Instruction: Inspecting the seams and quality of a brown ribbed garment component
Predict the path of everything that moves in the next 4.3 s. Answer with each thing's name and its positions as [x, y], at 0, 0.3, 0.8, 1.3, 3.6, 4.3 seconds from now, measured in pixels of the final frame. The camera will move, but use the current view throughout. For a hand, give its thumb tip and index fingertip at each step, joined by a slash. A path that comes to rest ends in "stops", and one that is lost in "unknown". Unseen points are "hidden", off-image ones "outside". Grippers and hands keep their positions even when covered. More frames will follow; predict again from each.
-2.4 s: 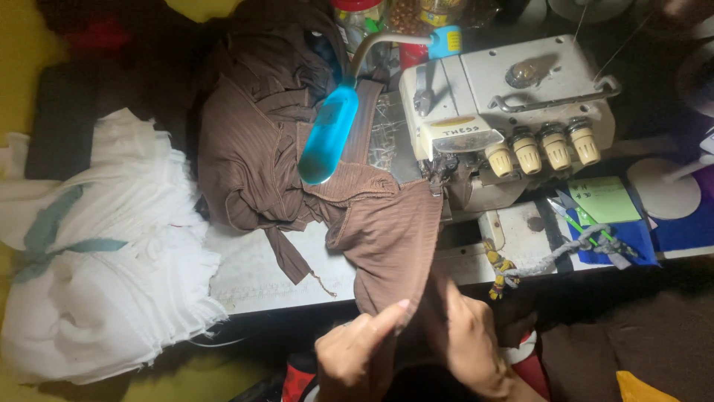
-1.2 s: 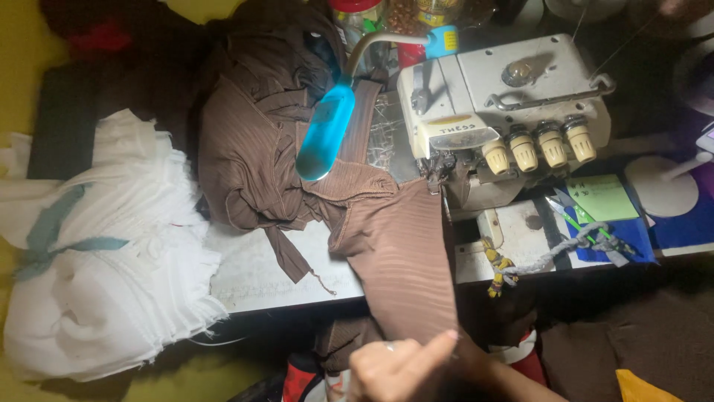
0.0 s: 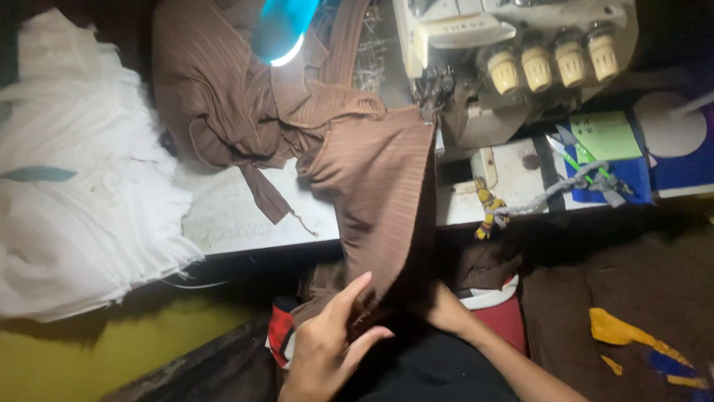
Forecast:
brown ribbed garment: [363, 168] [363, 169] [376, 177] [376, 178] [364, 150] [358, 120]
left hand: [381, 329]/[359, 279] [333, 328]/[323, 323] [425, 345]/[438, 334] [424, 350]/[431, 342] [394, 246]/[374, 231] [380, 172]/[354, 170]
right hand: [406, 299]/[401, 288] [423, 306]/[435, 307] [438, 348]/[425, 318] [438, 352]/[422, 325] unknown

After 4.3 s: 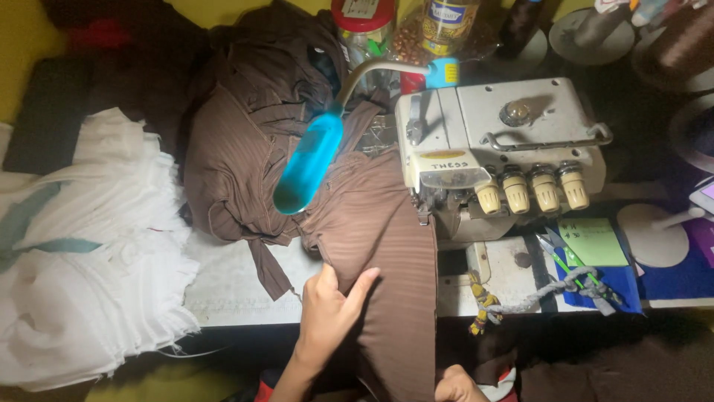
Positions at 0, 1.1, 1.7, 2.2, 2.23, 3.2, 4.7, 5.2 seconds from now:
brown ribbed garment: [357, 223] [347, 176] [332, 200] [299, 186] [299, 185] [326, 246] [329, 247] [341, 248]
left hand: [373, 273]/[349, 268] [373, 216]/[367, 195] [407, 232]/[401, 208] [396, 188]/[376, 151] [392, 186]/[369, 155] [404, 266]/[409, 233] [374, 301]/[389, 273] [449, 290]/[441, 289]

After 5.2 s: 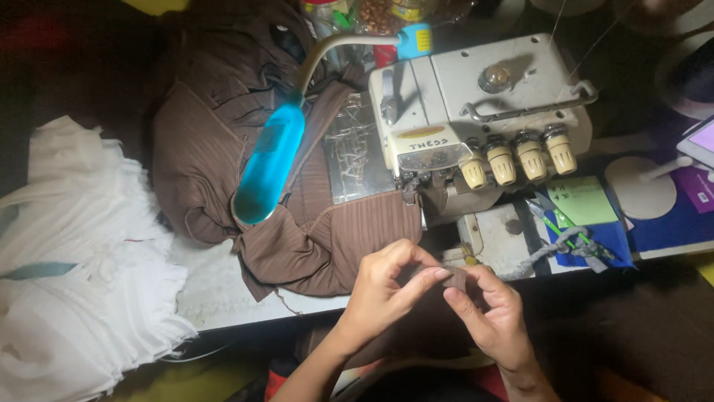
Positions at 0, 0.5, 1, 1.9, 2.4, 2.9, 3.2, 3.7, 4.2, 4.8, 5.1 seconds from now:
brown ribbed garment: [329, 240] [330, 241] [328, 241] [295, 237] [307, 227] [316, 219] [326, 222] [289, 235] [283, 226] [280, 215] [279, 214]
left hand: [444, 273]/[435, 272] [427, 285]/[445, 282] [431, 284]/[440, 276] [372, 269]/[366, 274] [333, 240]/[329, 247] [322, 128]/[262, 94] [333, 177]/[291, 155] [355, 216]/[347, 178] [367, 252]/[358, 223] [360, 221]/[355, 222] [348, 205]/[359, 200]
right hand: [450, 290]/[446, 278] [461, 280]/[445, 278] [451, 281]/[443, 283] [400, 290]/[394, 295] [406, 297]/[394, 301] [398, 286]/[399, 306] [411, 279]/[416, 300] [402, 285]/[405, 300] [404, 252]/[395, 251] [387, 202]/[388, 208] [382, 195]/[386, 205]

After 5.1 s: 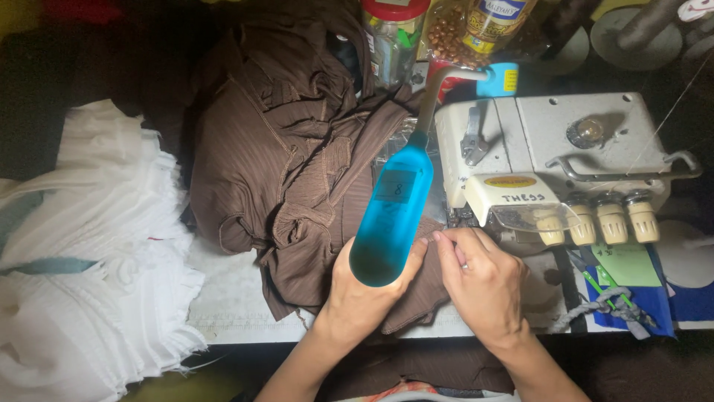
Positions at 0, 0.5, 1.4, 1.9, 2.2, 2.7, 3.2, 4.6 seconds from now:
brown ribbed garment: [329, 240] [328, 240] [359, 278] [368, 274] [375, 273] [366, 269] [380, 278] [374, 277]
left hand: [405, 241]/[421, 238] [425, 247]/[411, 256] [443, 278]/[450, 256] [457, 273]/[467, 252] [464, 326]/[484, 281] [438, 290]/[438, 294] [468, 341]/[471, 336] [453, 346]/[446, 334]
right hand: [442, 235]/[445, 246] [453, 265]/[438, 236] [488, 274]/[485, 257] [470, 297]/[478, 297] [469, 330]/[479, 335] [435, 308]/[422, 284] [455, 354]/[460, 333] [483, 345]/[477, 360]

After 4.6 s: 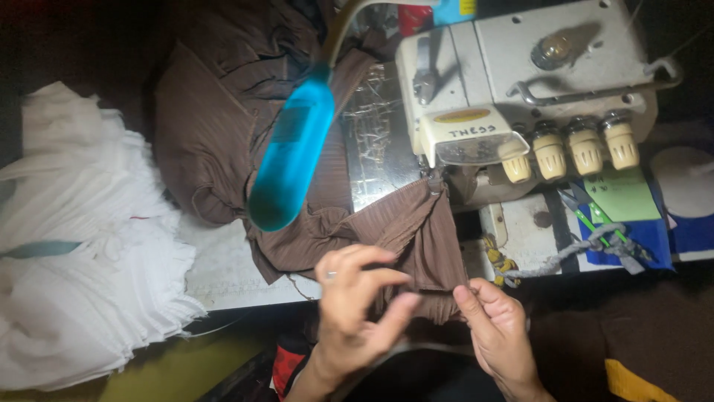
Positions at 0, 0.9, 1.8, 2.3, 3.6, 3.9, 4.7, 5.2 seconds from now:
brown ribbed garment: [340, 232] [341, 239] [357, 241] [353, 239] [332, 204] [330, 201] [317, 233] [344, 212]
left hand: [412, 290]/[404, 279] [373, 283]/[378, 281] [442, 309]/[452, 297] [452, 313]/[454, 300] [411, 204]/[420, 186] [406, 169]/[412, 155] [395, 243]/[395, 199] [432, 238]/[435, 186]
right hand: [459, 290]/[453, 305] [455, 286]/[457, 309] [458, 291]/[445, 302] [456, 293]/[451, 308] [445, 190]/[448, 236] [458, 213]/[437, 253] [435, 290]/[429, 288] [489, 294]/[497, 292]

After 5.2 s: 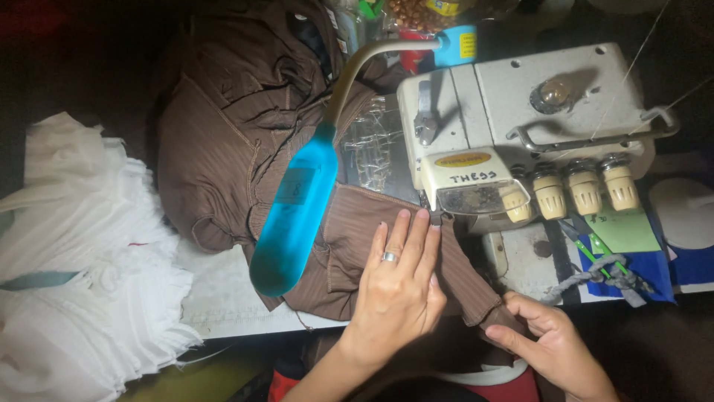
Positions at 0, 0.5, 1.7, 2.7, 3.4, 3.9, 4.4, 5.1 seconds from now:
brown ribbed garment: [344, 248] [346, 249] [352, 242] [331, 201] [356, 184] [341, 204] [328, 209] [285, 228]
left hand: [433, 280]/[436, 228] [448, 312]/[458, 276] [438, 296]/[458, 280] [364, 244]/[393, 212] [361, 195]/[303, 165] [409, 301]/[417, 278] [416, 261]/[405, 205] [372, 189]/[378, 170]
right hand: [490, 333]/[499, 330] [537, 344]/[546, 354] [498, 309]/[488, 293] [444, 306]/[459, 315] [438, 331]/[447, 328] outside [442, 368]/[458, 376] [427, 321]/[430, 319]

